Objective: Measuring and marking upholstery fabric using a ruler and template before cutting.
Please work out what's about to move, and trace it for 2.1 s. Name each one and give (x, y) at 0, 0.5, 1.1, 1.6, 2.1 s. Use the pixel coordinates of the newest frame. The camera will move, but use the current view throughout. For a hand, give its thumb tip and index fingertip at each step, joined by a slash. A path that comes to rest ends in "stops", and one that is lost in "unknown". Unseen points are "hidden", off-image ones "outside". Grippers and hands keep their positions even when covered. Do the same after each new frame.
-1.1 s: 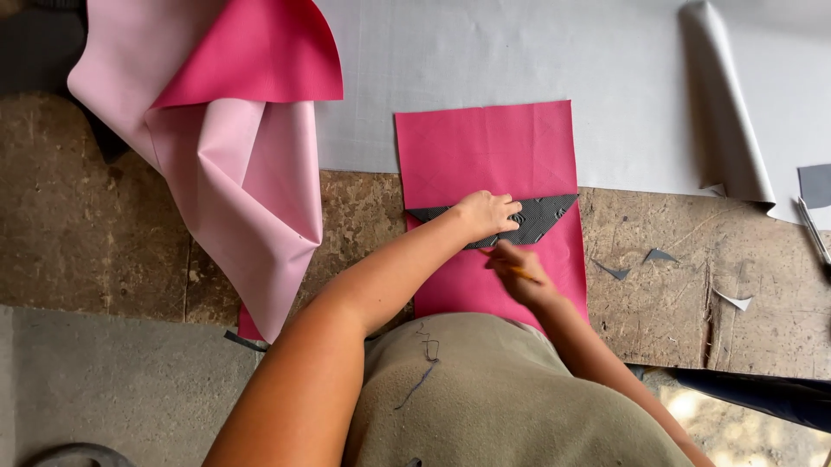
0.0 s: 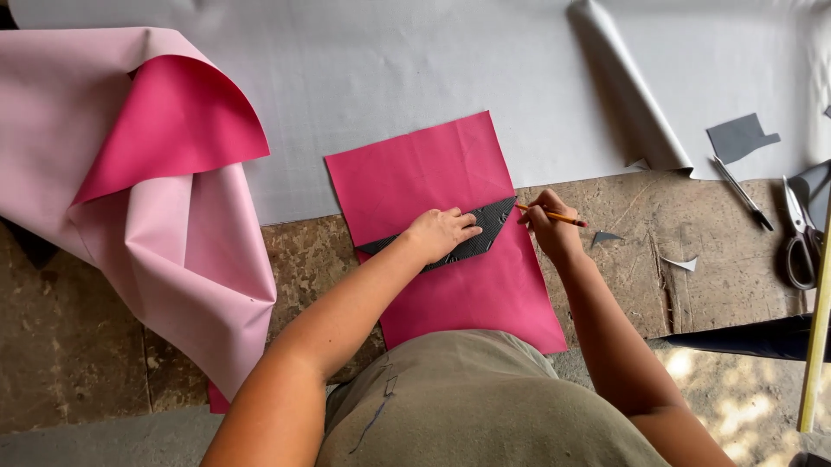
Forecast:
dark gray trapezoid template: (448, 239) (448, 239) (448, 239) (445, 239) (421, 316)
orange pencil: (552, 215) (546, 207) (525, 243) (589, 235) (488, 321)
left hand: (454, 238)/(475, 235) (463, 236)/(476, 237) (457, 236)/(476, 236) (436, 278)/(449, 216) (448, 316)/(443, 317)
right hand: (533, 211)/(527, 210) (525, 211)/(517, 219) (508, 231)/(506, 240) (575, 207)/(559, 207) (461, 336)/(469, 312)

